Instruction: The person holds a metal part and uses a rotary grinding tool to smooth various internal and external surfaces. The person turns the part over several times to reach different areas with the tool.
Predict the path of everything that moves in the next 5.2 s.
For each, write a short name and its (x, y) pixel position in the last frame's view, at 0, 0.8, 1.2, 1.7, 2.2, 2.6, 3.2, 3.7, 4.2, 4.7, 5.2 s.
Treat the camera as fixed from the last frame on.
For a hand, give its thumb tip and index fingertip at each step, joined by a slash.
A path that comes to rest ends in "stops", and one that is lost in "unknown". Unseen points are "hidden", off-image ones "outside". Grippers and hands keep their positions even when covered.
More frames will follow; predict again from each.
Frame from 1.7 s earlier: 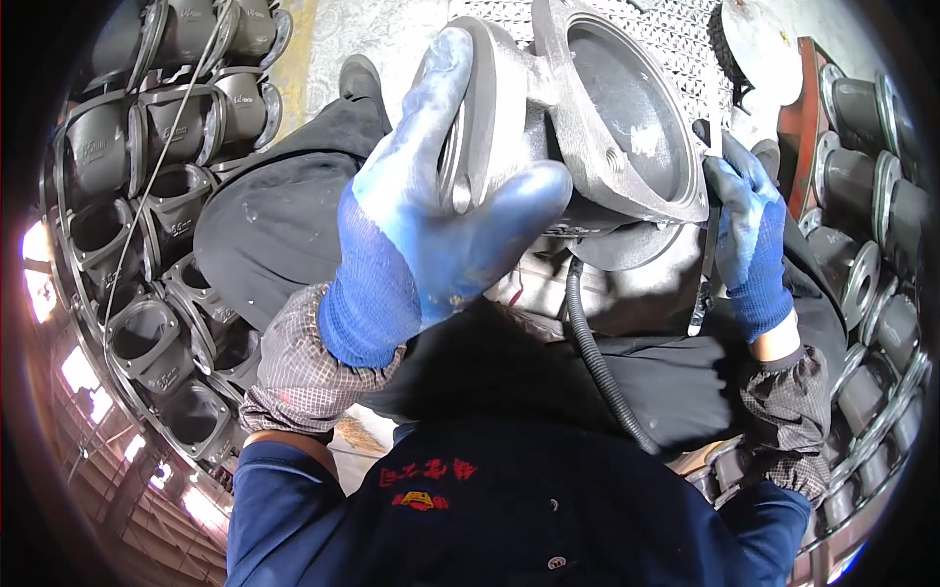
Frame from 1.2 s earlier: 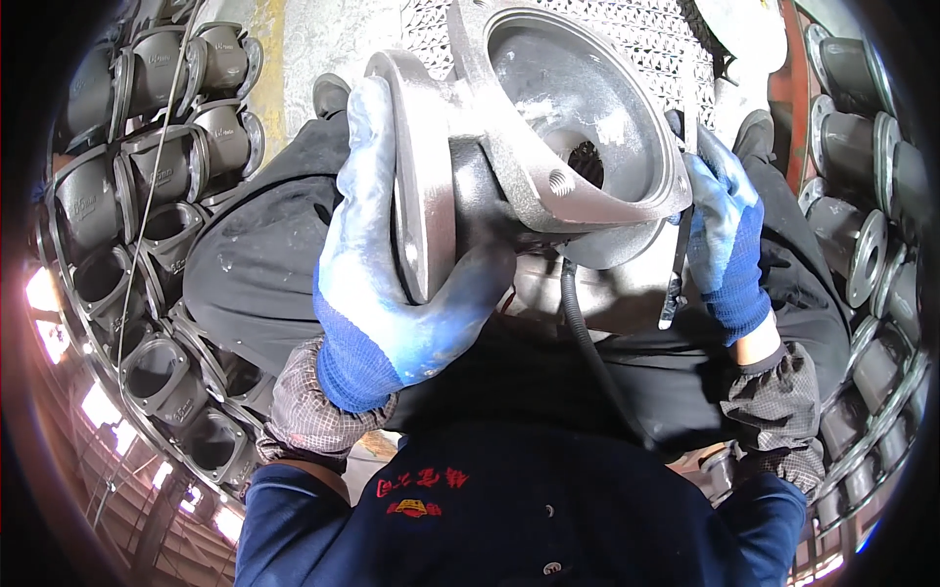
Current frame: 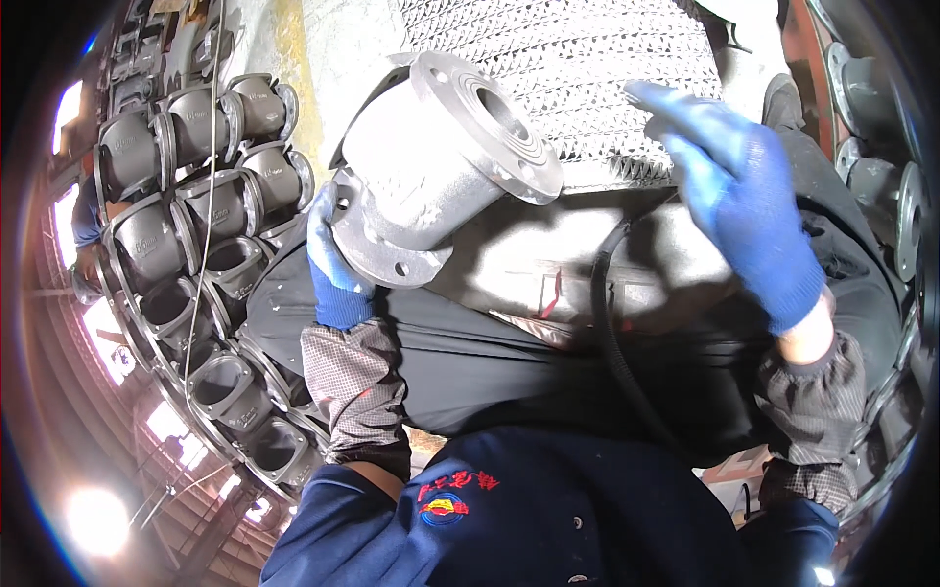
gray flanged metal valve body: (433, 164) (440, 165) (436, 166) (440, 164) (441, 166) (443, 167) (443, 158) (426, 152) (465, 127) (476, 92) (516, 153)
thin metal hand file: (654, 106) (650, 137) (647, 128) (667, 102) (656, 86) (616, 29) (622, 116) (603, 104) (647, 141) (646, 118) (700, 171)
left hand: (327, 190)/(355, 166) (329, 200)/(349, 180) (329, 200)/(349, 178) (329, 199)/(350, 177) (328, 202)/(350, 179) (330, 203)/(354, 180) (337, 198)/(355, 174) (319, 188)/(341, 151) (337, 182)/(328, 127) (353, 131)/(335, 83) (375, 151)/(354, 103)
right hand: (675, 129)/(638, 86) (602, 131)/(566, 106) (584, 124)/(554, 103) (595, 103)/(576, 92) (583, 97)/(561, 91) (585, 33)/(572, 11) (559, 67)/(567, 69) (554, 71)/(547, 73) (615, 101)/(599, 89) (615, 90)/(602, 55) (643, 145)/(632, 69)

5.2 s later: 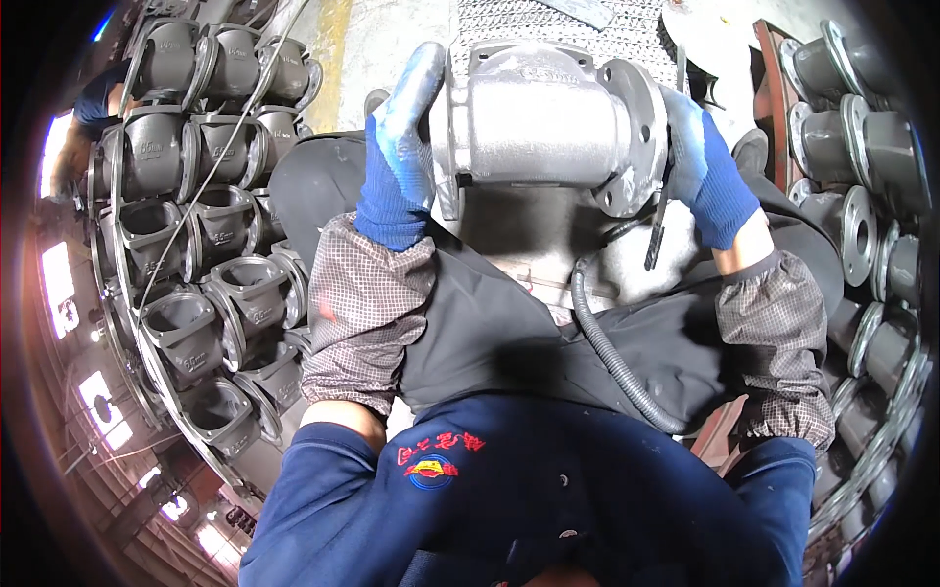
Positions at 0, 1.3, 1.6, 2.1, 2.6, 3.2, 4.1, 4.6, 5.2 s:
gray flanged metal valve body: (543, 125) (539, 96) (534, 97) (535, 98) (537, 97) (531, 96) (521, 95) (514, 88) (528, 106)
thin metal hand file: (671, 161) (635, 188) (629, 175) (628, 177) (630, 184) (686, 136) (648, 101) (635, 88) (696, 133)
left hand: (441, 94)/(435, 56) (443, 80)/(437, 37) (428, 73)/(432, 40) (446, 87)/(435, 39) (445, 91)/(434, 41) (435, 78)/(427, 34) (402, 59)/(422, 45) (397, 46)/(420, 40) (473, 228)/(461, 222)
right hand: (632, 139)/(631, 89) (637, 236)/(643, 189) (627, 219)/(636, 177) (627, 211)/(630, 173) (634, 208)/(627, 174) (678, 171)/(682, 129) (650, 91)/(653, 71) (635, 70)/(637, 48) (701, 102)/(685, 85)

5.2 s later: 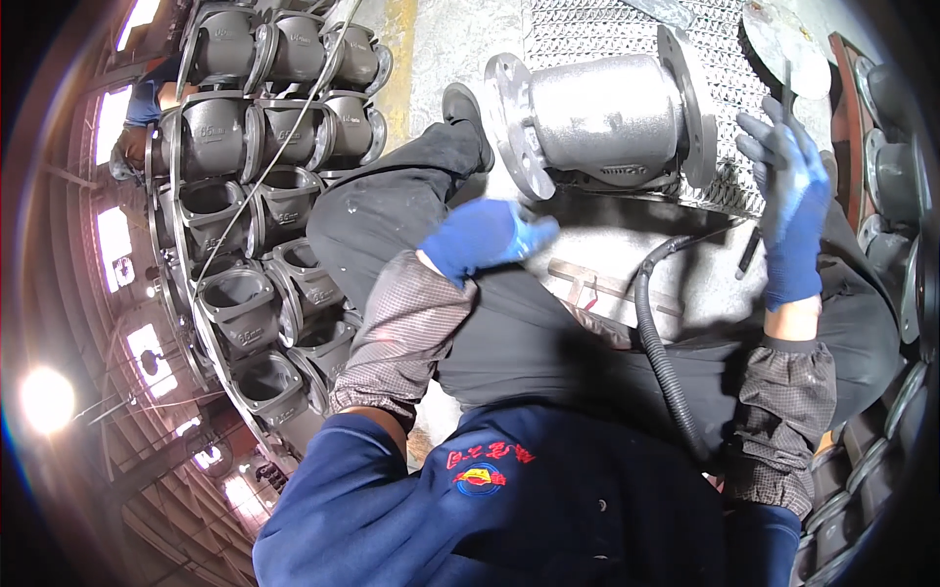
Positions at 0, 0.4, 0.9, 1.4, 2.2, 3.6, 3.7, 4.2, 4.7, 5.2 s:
thin metal hand file: (775, 161) (826, 202) (832, 210) (840, 223) (616, 201) (603, 168) (602, 168) (603, 156) (618, 182) (614, 136)
rotary grinder with black flexible hose: (702, 236) (704, 251) (836, 220) (814, 216) (568, 299) (567, 192) (562, 195) (563, 183) (552, 236) (514, 187)
left hand: (542, 235)/(531, 227) (678, 261)/(668, 277) (855, 329)/(847, 281) (714, 320)/(731, 267) (523, 130)/(602, 115) (557, 126)/(601, 128) (572, 138)/(600, 136) (545, 115)/(591, 116) (552, 146)/(595, 153) (539, 131)/(591, 129)
right hand: (784, 128)/(767, 105) (836, 155)/(802, 138) (858, 197)/(838, 195) (799, 215)/(768, 176) (574, 231)/(562, 249) (592, 183)/(592, 160) (587, 177)/(590, 155) (575, 173)/(585, 161) (577, 202)/(578, 202) (595, 209)/(581, 169)

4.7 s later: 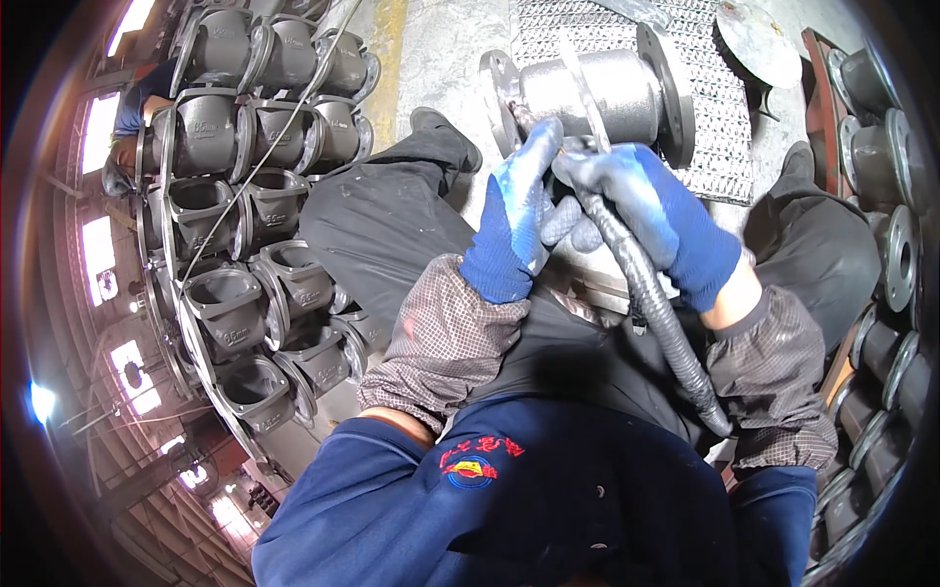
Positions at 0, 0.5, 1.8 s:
thin metal hand file: (605, 158) (600, 114) (623, 233)
rotary grinder with black flexible hose: (562, 158) (555, 131) (593, 198)
left hand: (541, 131)/(581, 139) (530, 115)/(577, 113) (583, 166)/(623, 179)
right hand: (569, 177)/(567, 181) (586, 182)/(571, 146) (601, 237)/(621, 229)

